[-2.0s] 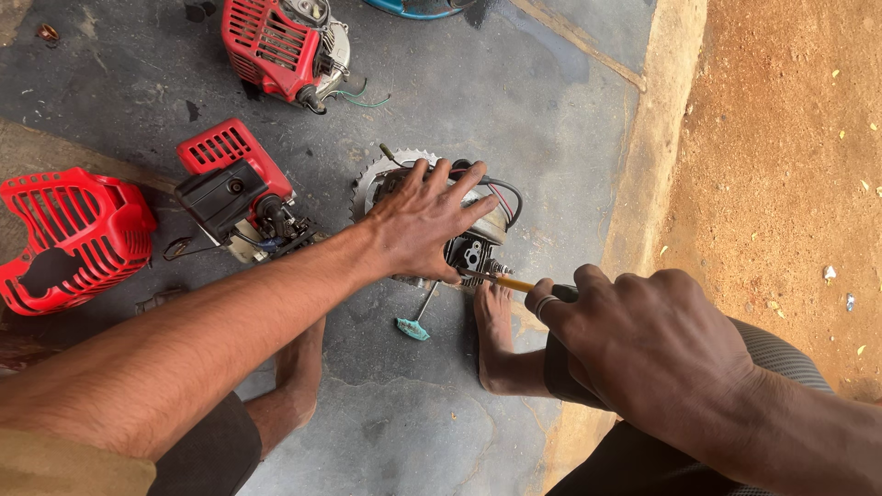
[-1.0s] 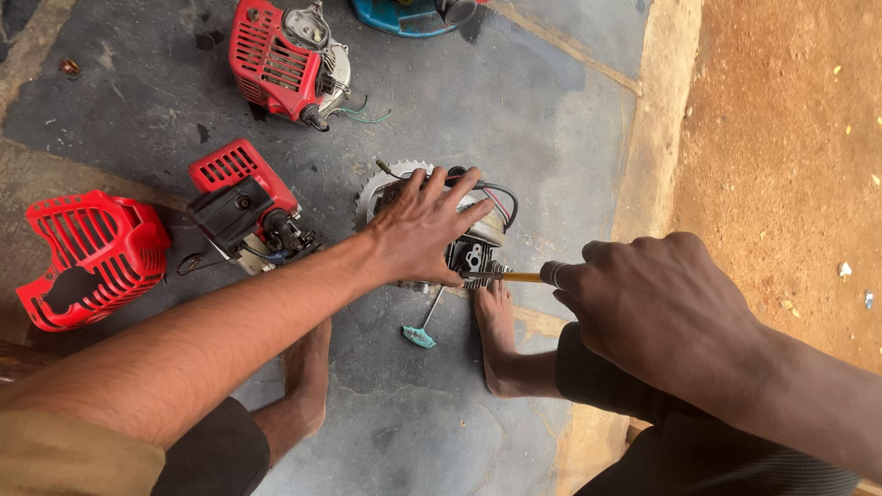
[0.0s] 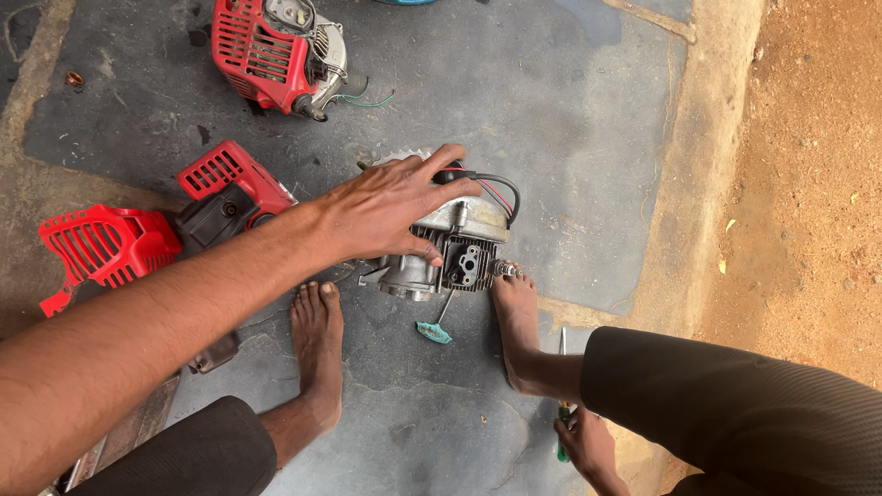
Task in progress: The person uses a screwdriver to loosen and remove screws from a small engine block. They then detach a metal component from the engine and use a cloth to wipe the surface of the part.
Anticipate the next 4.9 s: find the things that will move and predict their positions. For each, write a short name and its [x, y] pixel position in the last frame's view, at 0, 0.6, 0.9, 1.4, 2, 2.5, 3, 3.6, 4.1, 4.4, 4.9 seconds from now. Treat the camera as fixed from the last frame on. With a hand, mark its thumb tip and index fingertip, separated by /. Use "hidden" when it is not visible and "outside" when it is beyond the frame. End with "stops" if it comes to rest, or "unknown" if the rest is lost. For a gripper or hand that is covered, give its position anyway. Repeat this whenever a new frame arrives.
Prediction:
small metal engine block with cooling fins: [441, 242] [443, 232] [451, 220] [457, 210] [461, 200] [464, 198] [467, 201] [467, 202] [464, 201] [466, 198] [464, 187]
left hand: [432, 269]/[476, 188] [458, 246]/[479, 181] [471, 219]/[484, 158] [476, 200]/[475, 151] [466, 170]/[438, 132] [469, 169]/[425, 125] [467, 173]/[430, 130] [467, 174]/[428, 130] [464, 174]/[425, 132] [466, 173]/[425, 128] [460, 165]/[411, 119]
right hand: [556, 419]/[568, 417] [770, 236]/[759, 214] [658, 213]/[654, 153] [544, 258]/[544, 227] [496, 270]/[536, 259] [492, 266]/[516, 246] [503, 265]/[507, 225] [532, 262]/[499, 248] [513, 260]/[533, 217] [495, 250]/[506, 260] [492, 257]/[515, 232]

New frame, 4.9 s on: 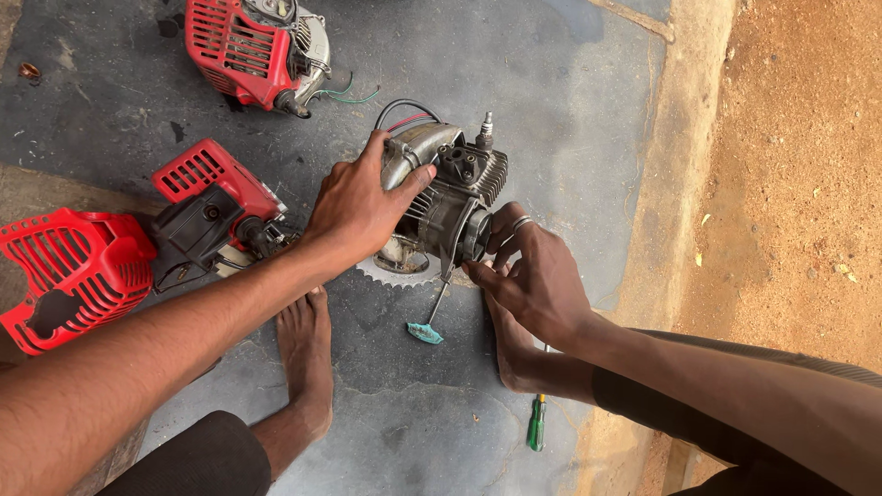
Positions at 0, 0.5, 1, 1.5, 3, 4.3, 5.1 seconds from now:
left hand: [432, 174]/[380, 129] [428, 175]/[385, 138] [423, 176]/[377, 137] [423, 176]/[381, 142] stops
right hand: [469, 268]/[491, 241] [481, 253]/[479, 258] [490, 253]/[481, 268] [480, 246]/[481, 264] [474, 237]/[474, 246] [493, 253]/[478, 224] [480, 250]/[474, 216]

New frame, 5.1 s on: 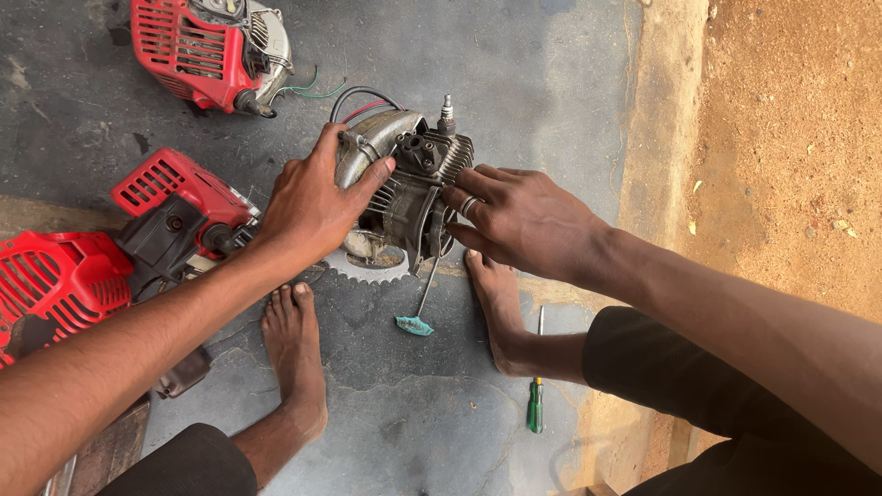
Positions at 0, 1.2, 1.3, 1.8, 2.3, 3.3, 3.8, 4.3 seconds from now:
right hand: [455, 236]/[447, 200] [455, 231]/[435, 188] [453, 228]/[435, 187] [452, 234]/[437, 183] [446, 225]/[460, 199] [449, 222]/[455, 239] [467, 233]/[470, 227] [475, 220]/[451, 209]

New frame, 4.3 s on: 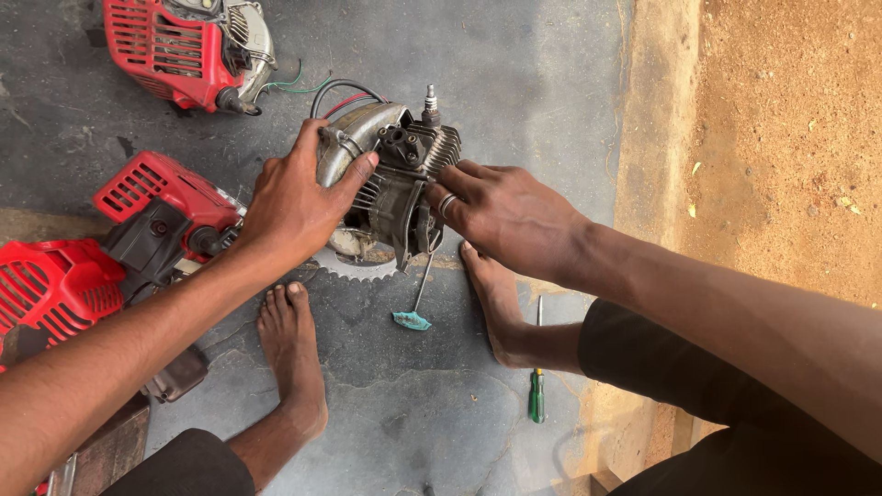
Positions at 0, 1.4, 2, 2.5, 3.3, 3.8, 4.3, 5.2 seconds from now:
left hand: [374, 163]/[331, 131] [370, 164]/[328, 133] [370, 165]/[329, 136] [371, 164]/[328, 133] [373, 164]/[329, 130] [372, 161]/[327, 126] [367, 173]/[329, 141] [360, 182]/[340, 155]
right hand: [461, 213]/[435, 201] [447, 217]/[442, 193] [437, 239]/[454, 224] [454, 242]/[453, 229] [434, 248]/[452, 235] [449, 237]/[453, 230] [458, 159]/[460, 147] [454, 161]/[455, 127]

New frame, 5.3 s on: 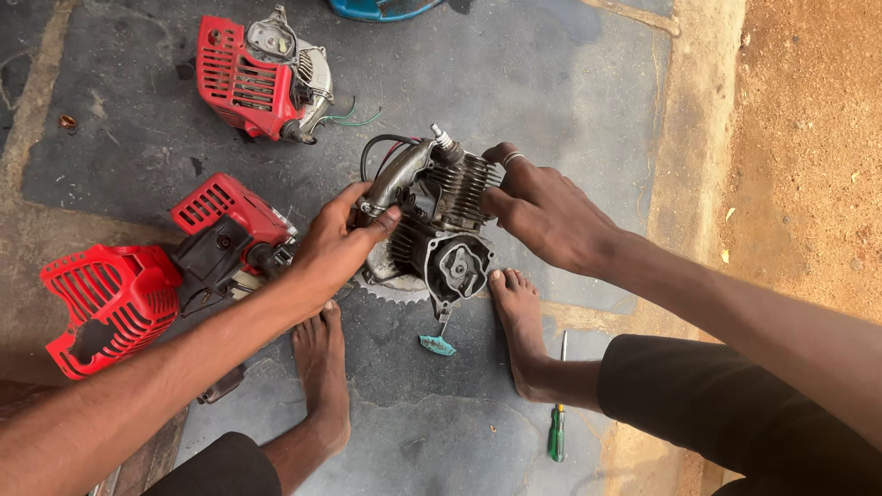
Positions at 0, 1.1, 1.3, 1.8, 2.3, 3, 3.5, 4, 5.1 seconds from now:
small metal engine block with cooling fins: [430, 218] [443, 231] [439, 220] [435, 227] [451, 221] [403, 235] [385, 242] [382, 240] [374, 254]
rusty brown metal muffler box: [223, 383] [223, 383] [223, 383] [223, 383] [223, 383] [223, 383] [223, 383] [223, 383] [209, 334]
left hand: [397, 212]/[380, 185] [360, 229]/[377, 183] [371, 224]/[392, 192] [358, 212]/[399, 213] [429, 267]/[389, 231] [365, 293]/[352, 244] [356, 315]/[348, 276] [171, 351]/[154, 334] [181, 337]/[179, 273]
right hand: [490, 199]/[498, 189] [529, 276]/[488, 167] [506, 283]/[481, 175] [485, 266]/[490, 172] [475, 243]/[491, 186] [410, 267]/[443, 182] [385, 276]/[415, 166] [409, 276]/[404, 161] [312, 300]/[332, 272]

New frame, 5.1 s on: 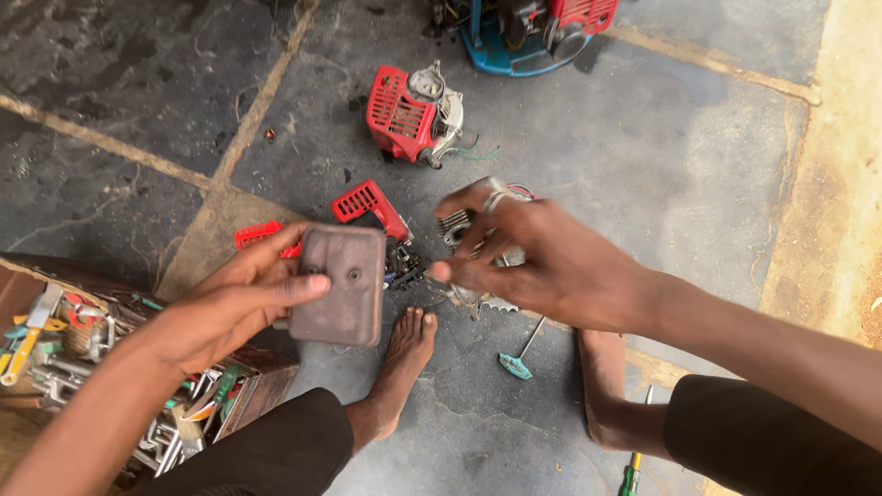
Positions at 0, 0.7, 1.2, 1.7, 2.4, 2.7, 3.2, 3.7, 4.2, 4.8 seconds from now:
rusty brown metal muffler box: [339, 285] [379, 254] [386, 244] [389, 237] [392, 233] [391, 234] [400, 230] [404, 228] [410, 230] [428, 226]
left hand: [321, 282]/[324, 231] [327, 226]/[360, 209] [342, 219]/[363, 209] [346, 215]/[368, 205] [348, 207]/[369, 199] [348, 207]/[364, 202] [350, 204]/[363, 199] [358, 204]/[368, 202] [372, 211]/[358, 173] [426, 254]/[382, 173]
right hand: [434, 275]/[450, 255] [383, 219]/[397, 189] [369, 204]/[400, 184] [376, 196]/[401, 184] [371, 191]/[387, 174] [370, 198]/[386, 174] [391, 187]/[400, 167] [392, 190]/[404, 177] [393, 196]/[389, 167] [419, 196]/[403, 180]

